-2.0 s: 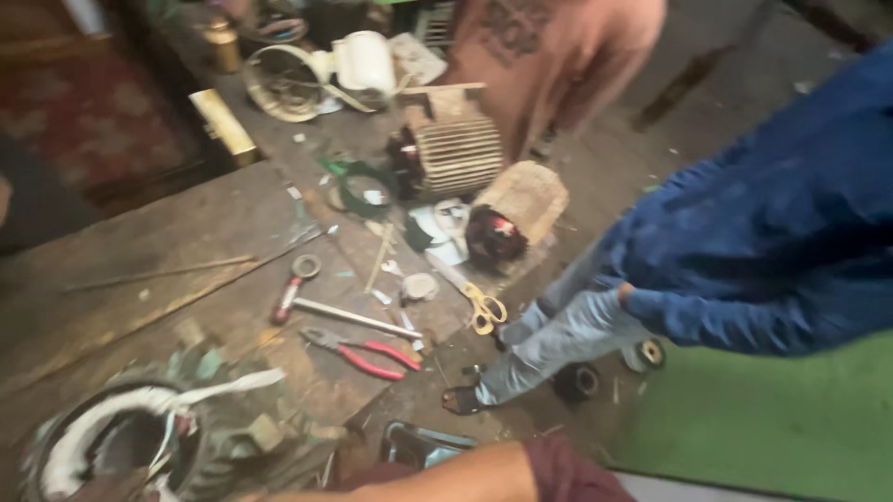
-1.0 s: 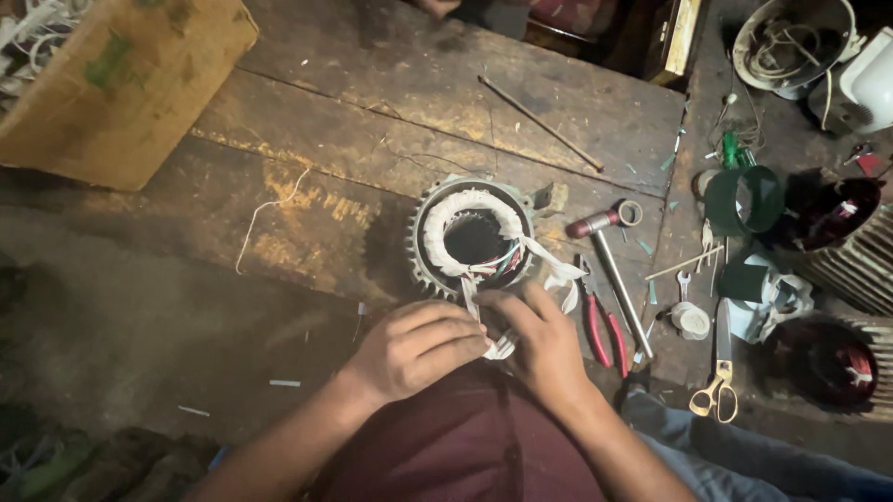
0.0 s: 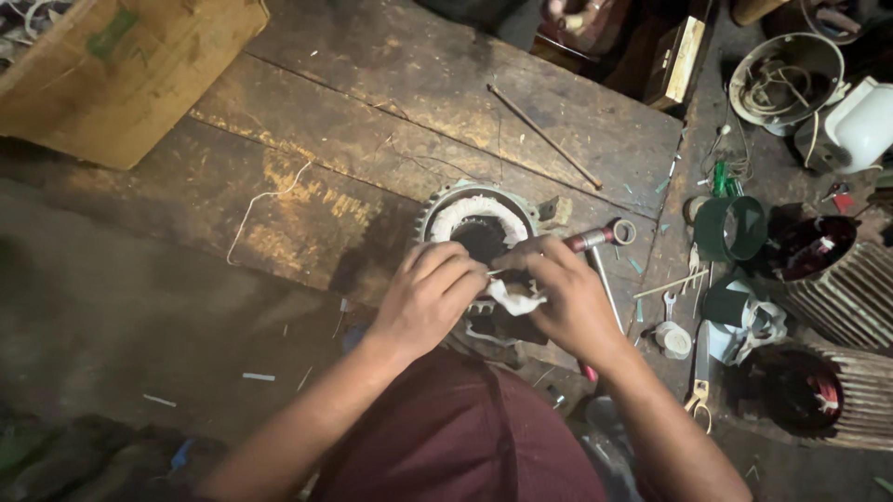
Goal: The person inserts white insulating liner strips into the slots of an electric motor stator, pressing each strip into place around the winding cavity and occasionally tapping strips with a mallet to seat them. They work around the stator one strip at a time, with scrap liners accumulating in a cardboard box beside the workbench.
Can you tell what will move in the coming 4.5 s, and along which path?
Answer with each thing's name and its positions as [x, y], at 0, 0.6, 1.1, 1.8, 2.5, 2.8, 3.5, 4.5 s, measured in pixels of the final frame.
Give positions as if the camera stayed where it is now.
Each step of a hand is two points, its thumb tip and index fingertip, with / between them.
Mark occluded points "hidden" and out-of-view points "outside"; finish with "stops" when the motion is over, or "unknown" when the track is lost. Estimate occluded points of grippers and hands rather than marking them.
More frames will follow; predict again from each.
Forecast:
finned motor stator with white-wrapped windings: [479, 244] [487, 235] [480, 237] [451, 238] [473, 243] [490, 246] [482, 247] [481, 248]
long white insulating strip: [512, 298] [502, 278] [474, 285] [480, 374] [529, 411] [512, 351] [547, 338] [487, 307]
left hand: [474, 285]/[479, 274] [470, 261]/[480, 255] [448, 267]/[469, 256] [443, 253]/[470, 250] [450, 270]/[474, 266] [471, 276]/[493, 270] [461, 302]/[477, 285] [474, 295]/[472, 303]
right hand: [514, 292]/[500, 263] [534, 274]/[508, 250] [502, 294]/[501, 281] outside [669, 484]/[699, 467] [598, 346]/[614, 317] [657, 368]/[665, 353] [543, 291]/[528, 264]

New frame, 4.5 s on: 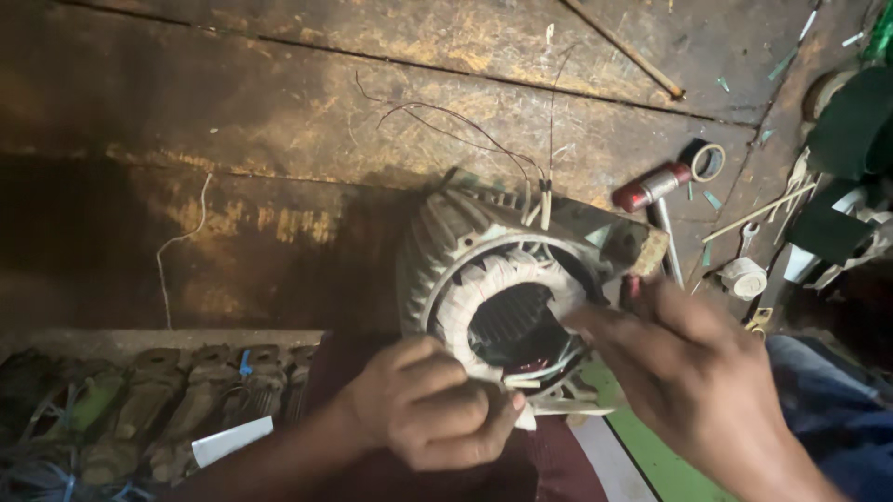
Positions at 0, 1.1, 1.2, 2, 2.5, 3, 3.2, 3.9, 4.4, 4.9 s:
finned motor stator with white-wrapped windings: [505, 304] [510, 306] [512, 292] [509, 285] [509, 294] [501, 299] [501, 299] [504, 284] [502, 288] [501, 308]
long white insulating strip: [527, 416] [530, 384] [567, 471] outside [479, 490] [508, 453] [490, 386] [498, 378] [501, 385] [492, 401]
red-headed mallet with metal handle: [660, 216] [660, 216] [660, 216] [660, 216] [660, 216] [660, 216] [662, 205] [632, 345] [578, 307] [829, 266]
left hand: [505, 387]/[505, 414] [523, 359]/[525, 337] [543, 347]/[518, 324] [516, 363]/[521, 345] [521, 364]/[529, 356] [424, 365]/[439, 396] [406, 335]/[433, 371] [434, 332]/[440, 362] [436, 350]/[440, 374] [431, 370]/[452, 375]
right hand: [598, 340]/[576, 311] outside/[538, 491] outside outside outside outside/[557, 500] [677, 243]/[704, 218] [674, 435]/[657, 397] [680, 391]/[657, 324] [716, 421]/[700, 349]

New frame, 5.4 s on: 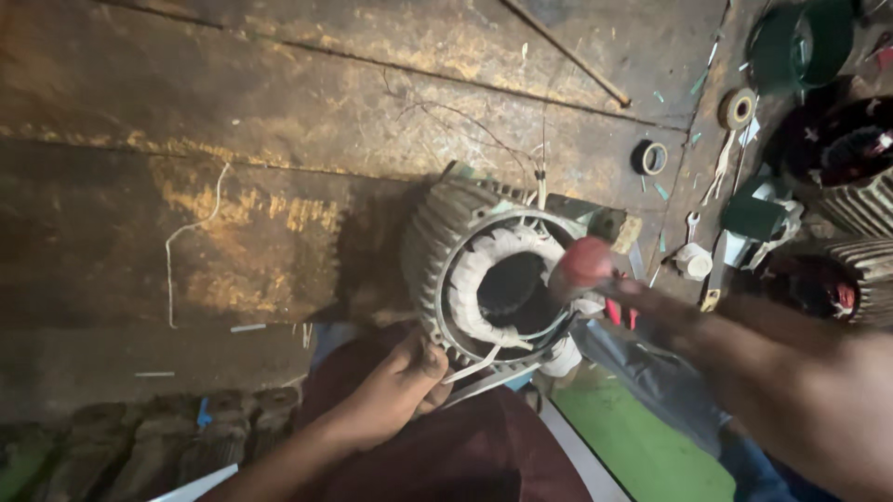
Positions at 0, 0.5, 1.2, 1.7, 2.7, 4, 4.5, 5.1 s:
finned motor stator with white-wrapped windings: [502, 279] [504, 275] [503, 254] [518, 248] [530, 262] stops
long white insulating strip: [491, 379] [491, 379] [476, 329] [443, 306] [487, 428] [490, 414] [528, 380] [550, 297]
red-headed mallet with metal handle: [607, 282] [555, 288] [621, 187] [631, 201] stops
left hand: [440, 348]/[451, 360] [438, 346]/[442, 372] [424, 292]/[396, 229] [435, 223]/[449, 171] [465, 430]/[489, 409] [478, 404]/[499, 397] [495, 353]/[519, 341] [515, 328]/[543, 286]
right hand: [676, 367]/[632, 301] [644, 362]/[593, 307] [653, 181]/[631, 152] [739, 302]/[783, 250] outside [515, 394]/[524, 366] [533, 378]/[550, 362] [551, 315]/[583, 303]

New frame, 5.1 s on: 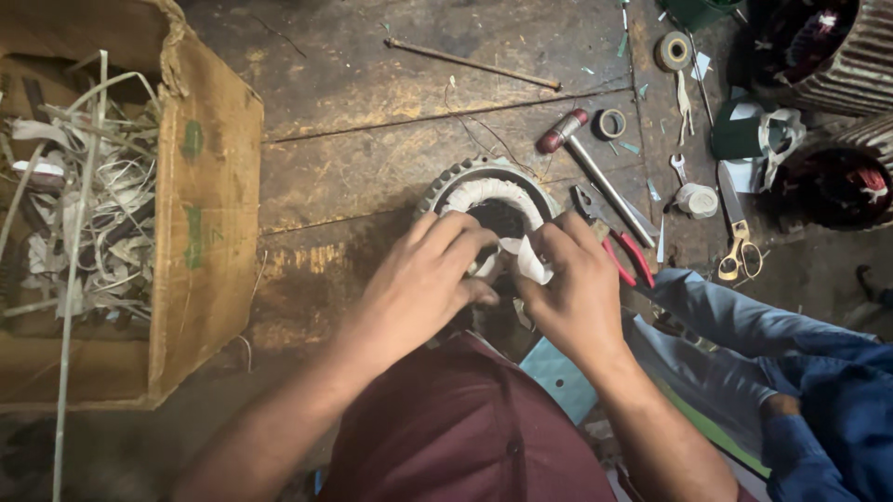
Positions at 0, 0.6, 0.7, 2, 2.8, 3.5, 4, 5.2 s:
finned motor stator with white-wrapped windings: [487, 231] [489, 228] [489, 227] [488, 232] [488, 241] [479, 237] [489, 238] [441, 236]
long white insulating strip: [526, 259] [553, 329] [560, 328] [517, 305] [505, 342] [513, 300] [510, 286] [451, 282]
left hand: [481, 284]/[488, 242] [463, 275]/[488, 267] [466, 276]/[491, 266] [478, 287]/[496, 269] [490, 301]/[484, 315] [480, 283]/[490, 263] [477, 267]/[487, 257] [443, 265]/[454, 257]
right hand: [516, 268]/[536, 249] [598, 383]/[606, 379] [615, 390]/[626, 373] [560, 313]/[574, 281] [570, 294]/[549, 258] [488, 229]/[494, 222] [489, 227]/[482, 206] [467, 250]/[474, 244]

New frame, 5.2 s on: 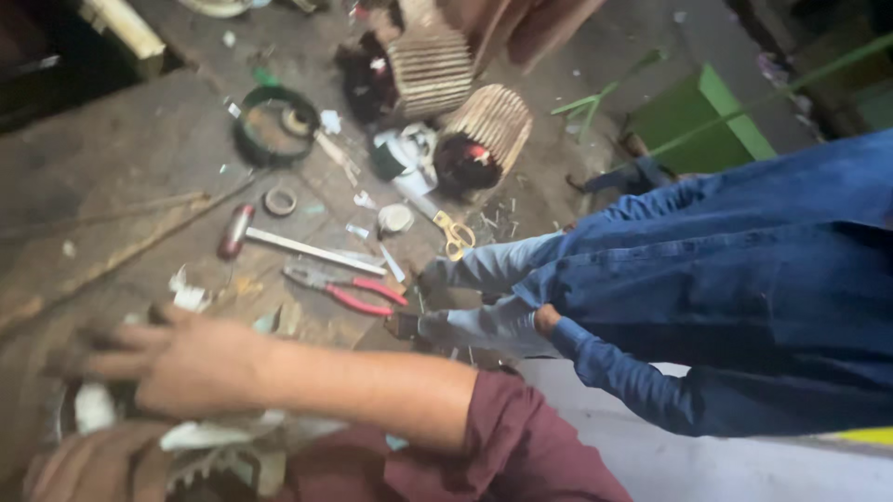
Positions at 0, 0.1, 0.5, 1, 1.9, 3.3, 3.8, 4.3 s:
finned motor stator with white-wrapped windings: [139, 411] [138, 406] [144, 388] [168, 387] [163, 386] [175, 388] [173, 386] [204, 373]
long white insulating strip: [209, 435] [206, 435] [203, 424] [265, 492] outside outside outside outside
left hand: [167, 437]/[170, 421] [159, 418]/[159, 408] [209, 409]/[220, 381] [189, 423]/[175, 397] [196, 408]/[176, 400] [221, 434]/[180, 428] [130, 501]/outside [136, 464]/[181, 443]
right hand: [168, 410]/[179, 396] [166, 410]/[177, 399] [170, 404]/[158, 394] [164, 422]/[152, 381] outside outside outside [308, 251]/[295, 221]

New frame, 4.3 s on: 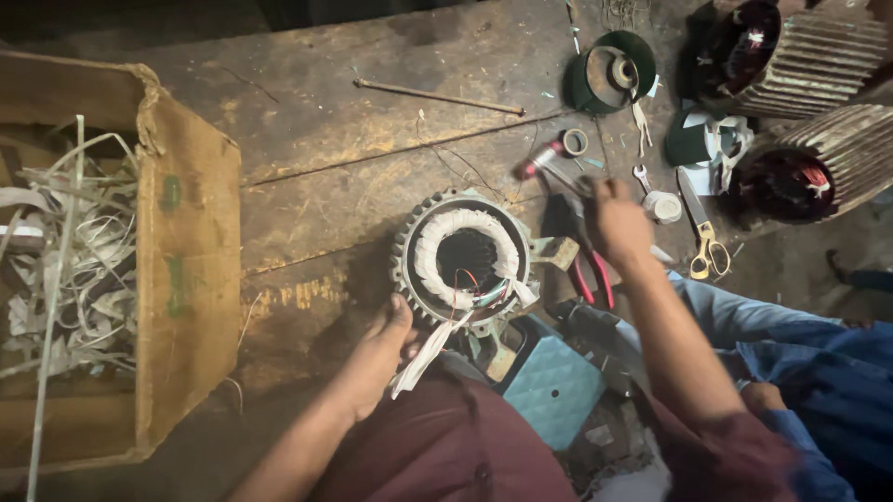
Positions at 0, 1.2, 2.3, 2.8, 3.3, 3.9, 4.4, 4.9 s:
long white insulating strip: [423, 358] [426, 380] [416, 368] [418, 359] [494, 395] [475, 435] [470, 467] outside
red-headed mallet with metal handle: [561, 177] [621, 198] [588, 187] [564, 201] stops
left hand: [401, 299]/[419, 301] [416, 322]/[428, 340] [412, 316]/[416, 349] [417, 341]/[410, 347] [465, 471]/[445, 433] outside/[406, 491] outside outside
right hand: [581, 203]/[583, 171] [645, 293]/[636, 243] [605, 244]/[604, 207] [624, 232]/[627, 213] [519, 382]/[487, 374] [498, 426]/[474, 398] [447, 491]/[435, 471] outside

